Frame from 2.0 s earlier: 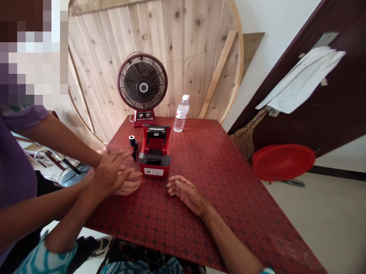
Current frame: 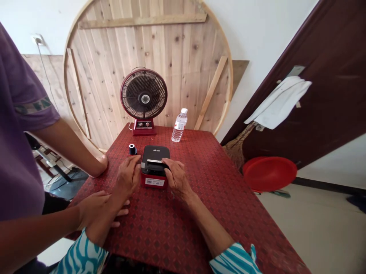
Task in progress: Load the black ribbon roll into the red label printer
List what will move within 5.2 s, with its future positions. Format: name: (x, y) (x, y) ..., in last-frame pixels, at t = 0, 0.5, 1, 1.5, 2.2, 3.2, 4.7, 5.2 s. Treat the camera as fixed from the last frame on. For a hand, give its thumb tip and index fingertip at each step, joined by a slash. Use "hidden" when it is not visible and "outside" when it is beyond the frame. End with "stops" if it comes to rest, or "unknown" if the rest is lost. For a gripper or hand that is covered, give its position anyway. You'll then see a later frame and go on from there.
black ribbon roll: (158, 164) (158, 164) (158, 164) (158, 164) (158, 164) (166, 157) (158, 149) (125, 151)
left hand: (135, 168)/(140, 158) (145, 164)/(140, 164) (143, 165)/(139, 166) (143, 166)/(138, 165) (143, 157)/(138, 158) (161, 159)/(161, 159) (151, 152)/(151, 147) (126, 153)/(121, 151)
right hand: (166, 169)/(161, 160) (171, 170)/(166, 160) (180, 168)/(176, 157) (185, 166)/(180, 160) (180, 165)/(175, 161) (178, 164)/(172, 161) stops

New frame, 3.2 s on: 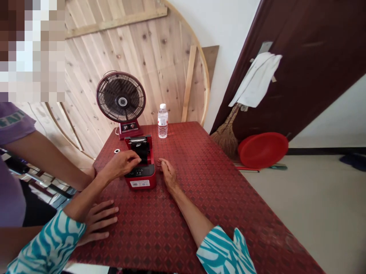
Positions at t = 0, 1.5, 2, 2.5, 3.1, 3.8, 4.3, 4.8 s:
black ribbon roll: (141, 158) (131, 152) (107, 160) (114, 163) stops
black ribbon roll: (117, 152) (117, 152) (117, 152) (117, 152) (119, 153) (119, 160) (129, 160) (137, 169)
left hand: (141, 161)/(140, 161) (130, 156)/(131, 150) (112, 160)/(108, 160) (113, 165)/(110, 163) (120, 154)/(119, 150) (115, 163)/(124, 169) (102, 209)/(110, 202) (141, 167)/(138, 159)

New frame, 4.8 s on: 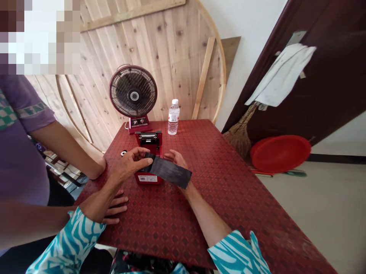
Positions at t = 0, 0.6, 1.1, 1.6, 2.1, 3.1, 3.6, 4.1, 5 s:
black ribbon roll: (149, 161) (148, 160) (149, 151) (149, 157) (149, 161) stops
left hand: (153, 160)/(150, 152) (150, 155)/(152, 152) (152, 150)/(152, 148) (152, 159)/(154, 158) (147, 148)/(151, 150) (147, 178)/(150, 170) (140, 166)/(142, 159) (126, 158)/(130, 154) (135, 163)/(135, 159)
right hand: (177, 154)/(168, 151) (163, 163)/(161, 152) (179, 157)/(178, 154) (174, 160)/(173, 157) (175, 158)/(174, 155) (162, 144)/(158, 140) (161, 161)/(156, 154) (167, 161)/(161, 154) (170, 161)/(167, 157)

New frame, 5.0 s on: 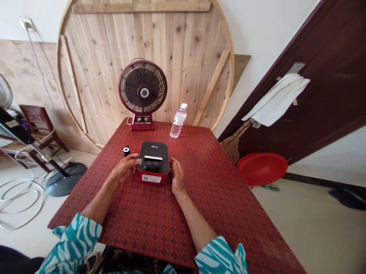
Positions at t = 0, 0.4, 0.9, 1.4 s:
left hand: (141, 161)/(139, 156) (140, 161)/(140, 157) (140, 162)/(136, 158) (124, 149)/(122, 152)

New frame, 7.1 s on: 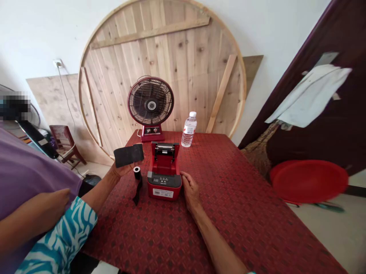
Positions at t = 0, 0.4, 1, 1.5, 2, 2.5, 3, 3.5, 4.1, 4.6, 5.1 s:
black ribbon roll: (136, 153) (148, 162) (160, 173) (166, 160) (164, 169) stops
left hand: (131, 149)/(138, 144) (146, 162)/(157, 151) (154, 167)/(163, 162) (168, 158)/(169, 156) (167, 168)/(170, 166) (164, 168)/(168, 168) (160, 168)/(163, 171) (161, 183)/(165, 179) (150, 176)/(154, 169) (147, 172)/(153, 169) (123, 160)/(126, 158)
right hand: (183, 176)/(178, 172) (183, 176)/(178, 172) (182, 177)/(178, 173) (183, 176)/(177, 171) (183, 176)/(177, 171) (183, 176)/(178, 172) (186, 172)/(182, 166) (181, 146)/(179, 140) (181, 172)/(177, 162) (181, 177)/(174, 168) (181, 177)/(174, 168)

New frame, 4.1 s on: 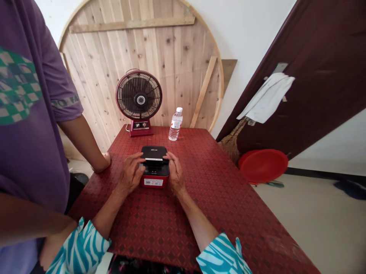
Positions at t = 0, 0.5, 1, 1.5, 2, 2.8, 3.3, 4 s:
left hand: (143, 168)/(146, 161) (140, 164)/(145, 162) (115, 154)/(118, 153) (133, 159)/(134, 157) (142, 163)/(140, 158) (143, 166)/(142, 160) (144, 166)/(141, 158) (154, 161)/(158, 162)

